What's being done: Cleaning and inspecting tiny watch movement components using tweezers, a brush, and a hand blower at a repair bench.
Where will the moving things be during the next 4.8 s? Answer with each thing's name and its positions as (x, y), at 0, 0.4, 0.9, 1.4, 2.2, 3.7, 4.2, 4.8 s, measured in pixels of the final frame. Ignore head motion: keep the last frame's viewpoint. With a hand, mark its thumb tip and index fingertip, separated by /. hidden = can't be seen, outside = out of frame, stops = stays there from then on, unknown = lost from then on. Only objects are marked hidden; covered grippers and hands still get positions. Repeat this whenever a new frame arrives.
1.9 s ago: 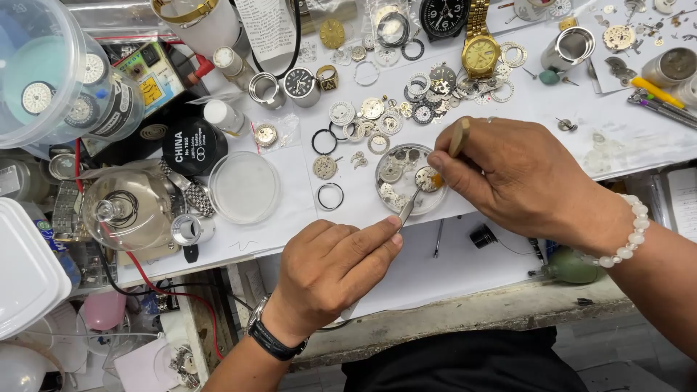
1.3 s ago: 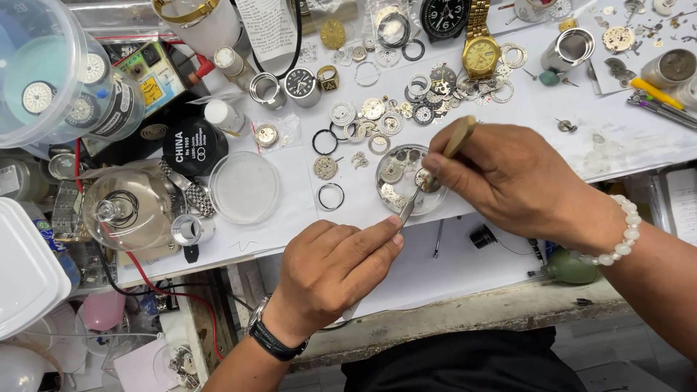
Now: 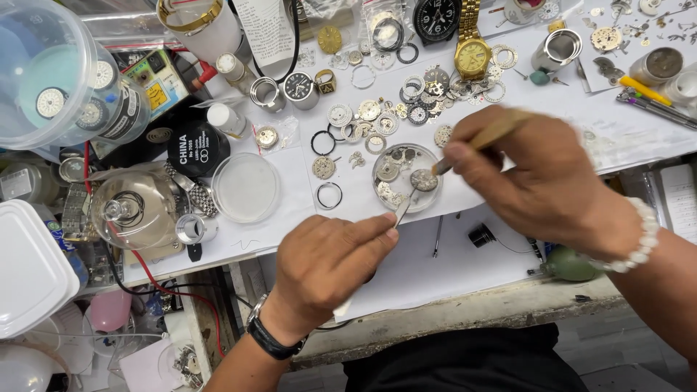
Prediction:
metal tweezers: (389, 229) (333, 208) (341, 195) (339, 191) (339, 192) (383, 247) (373, 249) (380, 236)
wooden-handled brush with orange bristles: (481, 139) (517, 164) (480, 158) (471, 148) (480, 155) (574, 137) stops
green rubber hand blower: (572, 265) (572, 265) (572, 265) (572, 265) (572, 265) (572, 265) (574, 263) (448, 122)
round watch movement with dark rim: (424, 180) (418, 179) (424, 178) (422, 175) (423, 174) (424, 173) (412, 171) (415, 166)
left hand: (385, 235)/(392, 230) (359, 197)/(347, 199) (366, 184)/(353, 189) (363, 182)/(348, 186) (361, 183)/(346, 185) (385, 235)/(393, 233) (379, 233)/(383, 233) (382, 229)/(386, 227)
right hand: (450, 155)/(448, 159) (478, 166)/(479, 156) (453, 162)/(454, 159) (445, 158)/(455, 158) (449, 170)/(446, 171) (549, 272)/(552, 247) (566, 250)/(533, 242) (484, 77)/(470, 98)

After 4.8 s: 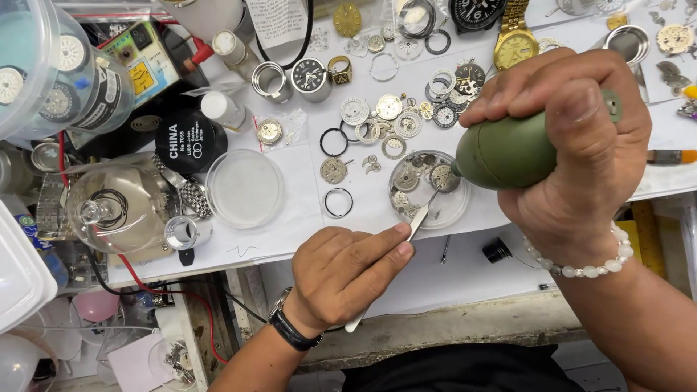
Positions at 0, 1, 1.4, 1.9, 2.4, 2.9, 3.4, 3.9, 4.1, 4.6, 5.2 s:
metal tweezers: (396, 255) (395, 254) (395, 252) (395, 254) (395, 254) (382, 268) (455, 277) (502, 237) (509, 239) (473, 235) (548, 228)
green rubber hand blower: (517, 149) (507, 135) (504, 146) (498, 141) (495, 148) (590, 149) outside outside outside outside outside
round watch movement with dark rim: (443, 177) (444, 178) (442, 179) (442, 180) (442, 181) (448, 191) (507, 179) (538, 149) (547, 153) (495, 145) (573, 136)
left hand: (399, 246)/(405, 246) (397, 241)/(405, 244) (400, 242)/(406, 245) (400, 242)/(406, 245) (400, 243)/(406, 244) (404, 258)/(402, 255) (463, 257)/(472, 262) (505, 217)/(524, 217) (519, 220)/(529, 223) (483, 207)/(491, 213) (565, 206)/(568, 212)
right hand: (566, 90)/(529, 108) (543, 68)/(502, 98) (537, 71)/(503, 112) (528, 75)/(489, 104) (518, 77)/(488, 115) (671, 61)/(550, 96) outside outside outside outside outside

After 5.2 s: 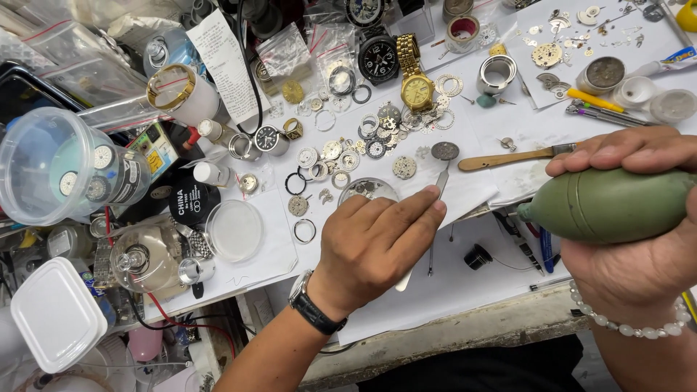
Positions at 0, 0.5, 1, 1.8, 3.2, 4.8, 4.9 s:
metal tweezers: (425, 223) (402, 217) (395, 207) (347, 217) (358, 178) (294, 260) (297, 258)
wooden-handled brush with orange bristles: (525, 156) (525, 156) (525, 156) (525, 156) (525, 156) (582, 142) (528, 172)
green rubber hand blower: (610, 205) (600, 201) (526, 267) (560, 270) (563, 263) stops
round beige movement plate: (404, 168) (404, 168) (404, 168) (404, 168) (412, 165) (428, 155) (428, 155)
left hand: (434, 205)/(437, 209) (415, 202)/(412, 197) (404, 195)/(405, 191) (364, 207)/(360, 202) (379, 172)/(375, 169) (320, 248)/(303, 239) (323, 246)/(305, 239)
right hand: (692, 184)/(635, 172) (692, 194)/(620, 179) (497, 280)/(516, 258) (544, 281)/(556, 249) (541, 276)/(550, 243) (642, 214)/(595, 171) (540, 176)/(526, 163)

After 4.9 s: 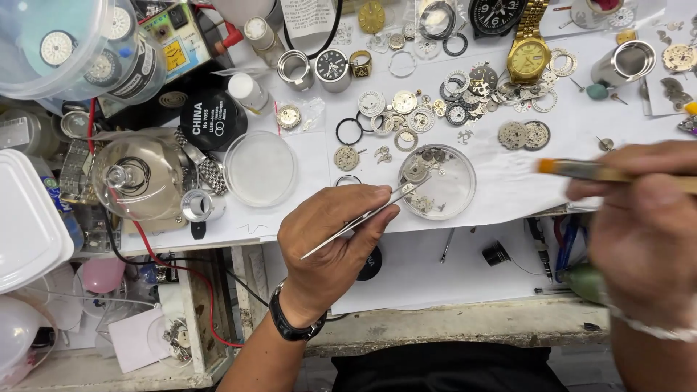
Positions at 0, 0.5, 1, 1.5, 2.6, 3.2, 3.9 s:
metal tweezers: (363, 218) (377, 203) (380, 201) (375, 217) (386, 217) (397, 239) (411, 246)
wooden-handled brush with orange bristles: (648, 179) (593, 146) (595, 144) (509, 163) (525, 162) (534, 167) (547, 168)
left hand: (395, 210)/(383, 198) (404, 199)/(395, 184) (407, 196)/(399, 183) (405, 207)/(397, 200) (419, 199)/(410, 196) (409, 230)/(413, 222) (419, 233)/(424, 233)
right hand: (651, 186)/(631, 168) (573, 155)/(546, 137) (571, 159)/(548, 150) (483, 175)/(473, 182) (491, 176)/(481, 182) (491, 176)/(489, 174) (488, 183)/(489, 173)

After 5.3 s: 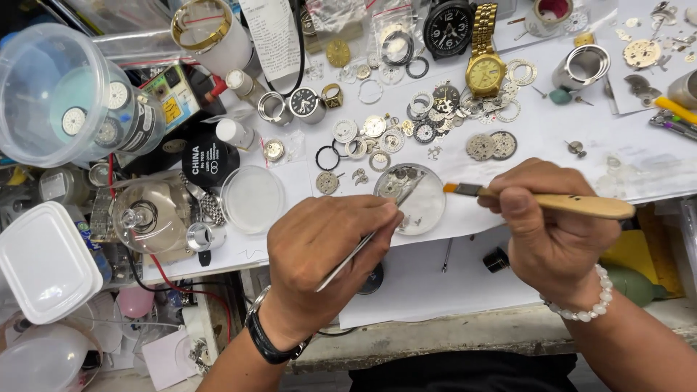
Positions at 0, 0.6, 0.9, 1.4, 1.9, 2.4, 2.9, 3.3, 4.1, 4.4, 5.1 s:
metal tweezers: (370, 233) (366, 202) (383, 196) (350, 217) (343, 248) (344, 247) (343, 263) (354, 250) (358, 262) (356, 258) (354, 256)
wooden-handled brush with orange bristles: (539, 200) (480, 180) (521, 192) (558, 181) (500, 191) (492, 187) (501, 190) (502, 192) (448, 201) (455, 198) (534, 176)
left hand: (397, 217)/(393, 211) (391, 185)/(384, 184) (405, 181)/(400, 188) (384, 200)/(371, 195) (370, 234)/(355, 227) (369, 228)/(355, 225) (371, 243)/(360, 238) (376, 232)/(364, 229) (378, 240)/(367, 244) (377, 238)/(365, 242) (379, 240)/(367, 235)
right hand: (512, 188)/(501, 188) (452, 177)/(454, 164) (492, 189)/(491, 179) (534, 174)/(531, 155) (484, 187)/(473, 173) (474, 183)/(467, 172) (481, 187)/(473, 176) (481, 190)/(473, 180) (422, 209)/(426, 203) (433, 200)/(443, 198) (524, 167)/(502, 166)

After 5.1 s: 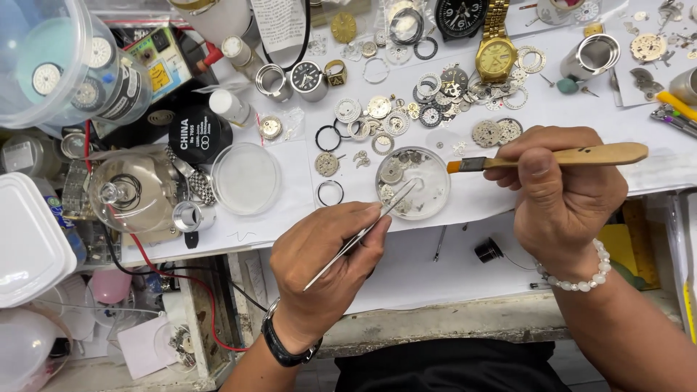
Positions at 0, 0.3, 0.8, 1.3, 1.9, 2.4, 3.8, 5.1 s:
metal tweezers: (360, 235) (355, 231) (352, 233) (354, 232) (356, 232) (414, 186) (333, 246) (356, 230)
wooden-handled brush with orange bristles: (547, 159) (537, 164) (504, 171) (471, 184) (559, 171) (628, 132) (478, 194) (499, 168)
tiny curved metal watch part: (419, 183) (420, 181) (414, 183) (412, 183) (415, 180) (473, 142) (458, 132) (458, 132)
left hand: (386, 220)/(375, 213) (374, 220)/(361, 212) (375, 219)/(365, 211) (376, 223)/(366, 217) (377, 223)/(368, 217) (439, 179)/(431, 172) (361, 239)/(346, 224) (382, 222)/(374, 216)
right hand: (539, 149)/(512, 150) (524, 155)/(503, 159) (483, 170)/(474, 161) (444, 187)/(445, 180) (556, 162)/(527, 159) (663, 114)/(597, 131) (457, 194)/(443, 191) (481, 165)/(469, 164)

